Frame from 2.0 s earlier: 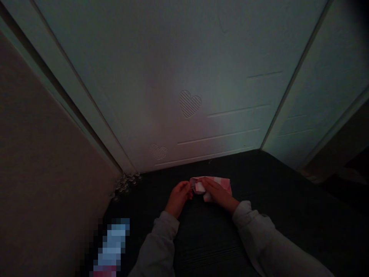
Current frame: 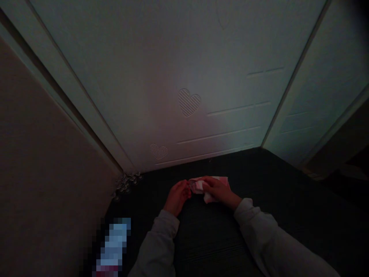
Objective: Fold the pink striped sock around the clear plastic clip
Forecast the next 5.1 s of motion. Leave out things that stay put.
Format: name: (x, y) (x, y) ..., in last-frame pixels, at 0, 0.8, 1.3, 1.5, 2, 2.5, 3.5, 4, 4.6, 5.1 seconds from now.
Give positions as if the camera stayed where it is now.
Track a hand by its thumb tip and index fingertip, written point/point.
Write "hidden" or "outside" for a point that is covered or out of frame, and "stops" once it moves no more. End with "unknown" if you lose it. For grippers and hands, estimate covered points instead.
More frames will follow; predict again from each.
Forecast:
left hand: (188, 181)/(189, 184) (187, 181)/(189, 184) (182, 179)/(185, 182) (183, 179)/(186, 182) (186, 182)/(189, 186) (188, 182)/(188, 189) (185, 180)/(189, 188) (185, 179)/(187, 194) stops
right hand: (201, 185)/(197, 184) (202, 186)/(196, 184) (202, 182)/(196, 181) (202, 183)/(199, 180) (200, 186)/(201, 188) (197, 190)/(199, 198) (197, 193)/(198, 197) (199, 190)/(198, 189) (200, 188)/(195, 183) (201, 187)/(199, 189)

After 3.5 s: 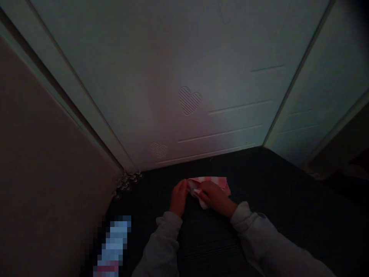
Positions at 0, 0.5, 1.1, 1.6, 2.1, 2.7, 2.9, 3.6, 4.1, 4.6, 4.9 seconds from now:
pink striped sock: (210, 187) (210, 187) (209, 187) (210, 186) (210, 187) (209, 186) (209, 187) (215, 194) (219, 207) (222, 213) (222, 213)
clear plastic clip: (192, 188) (192, 186) (193, 185) (194, 187) (193, 188) (194, 184) (193, 185) (197, 198) (198, 211) (197, 216) (196, 215)
left hand: (185, 179)/(190, 187) (186, 178)/(187, 192) (188, 180)/(189, 192) (188, 180)/(190, 192) (189, 186)/(193, 189) (188, 183)/(190, 179) (188, 183)/(190, 180) (194, 203)/(197, 200) (193, 214)/(195, 210) (189, 218)/(191, 210) (190, 215)/(187, 204)
right hand: (198, 191)/(198, 196) (199, 189)/(198, 188) (201, 187)/(196, 182) (201, 186)/(199, 188) (201, 187)/(200, 190) (201, 183)/(200, 185) (201, 183)/(200, 186) (205, 192)/(202, 191) (207, 209)/(203, 206) (207, 216)/(204, 212) (207, 216)/(204, 212)

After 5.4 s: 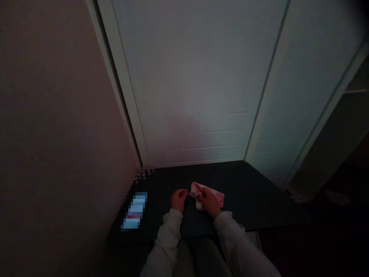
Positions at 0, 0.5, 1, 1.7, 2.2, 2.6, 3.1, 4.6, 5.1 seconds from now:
pink striped sock: (208, 194) (208, 195) (207, 193) (201, 193) (199, 195) (199, 195) (200, 196) stops
left hand: (187, 194)/(187, 191) (188, 192)/(187, 192) (188, 192)/(188, 192) (184, 189)/(181, 188) (182, 190)/(179, 187) (183, 191)/(180, 187) (184, 192)/(180, 188) (184, 191)/(179, 189) (189, 193)/(186, 192)
right hand: (199, 194)/(198, 194) (199, 194)/(198, 194) (197, 198)/(193, 194) (191, 194)/(188, 192) (192, 194)/(189, 192) (191, 193)/(188, 189) (189, 194)/(187, 192) (192, 191)/(188, 190) (196, 189)/(194, 193)

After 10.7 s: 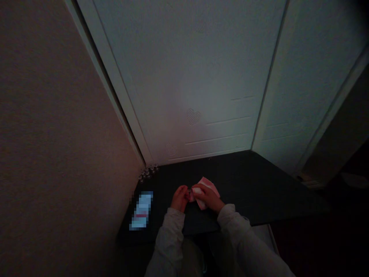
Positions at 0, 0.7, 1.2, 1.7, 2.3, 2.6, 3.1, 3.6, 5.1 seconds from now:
right hand: (195, 194)/(192, 188) (196, 188)/(195, 191) (197, 187)/(195, 190) (195, 190)/(194, 187) (196, 189)/(194, 188) (195, 190)/(193, 188) (198, 186)/(195, 191) (197, 187)/(194, 187) (194, 195)/(194, 194)

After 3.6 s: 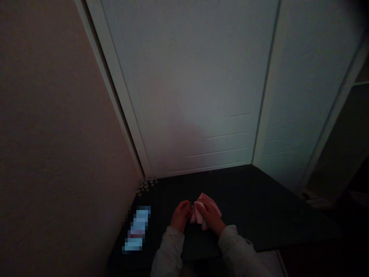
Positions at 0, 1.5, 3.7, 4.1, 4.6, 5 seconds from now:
right hand: (197, 204)/(194, 203) (194, 213)/(195, 211) (197, 209)/(197, 211) (198, 205)/(194, 204) (199, 204)/(197, 208) (201, 202)/(196, 206)

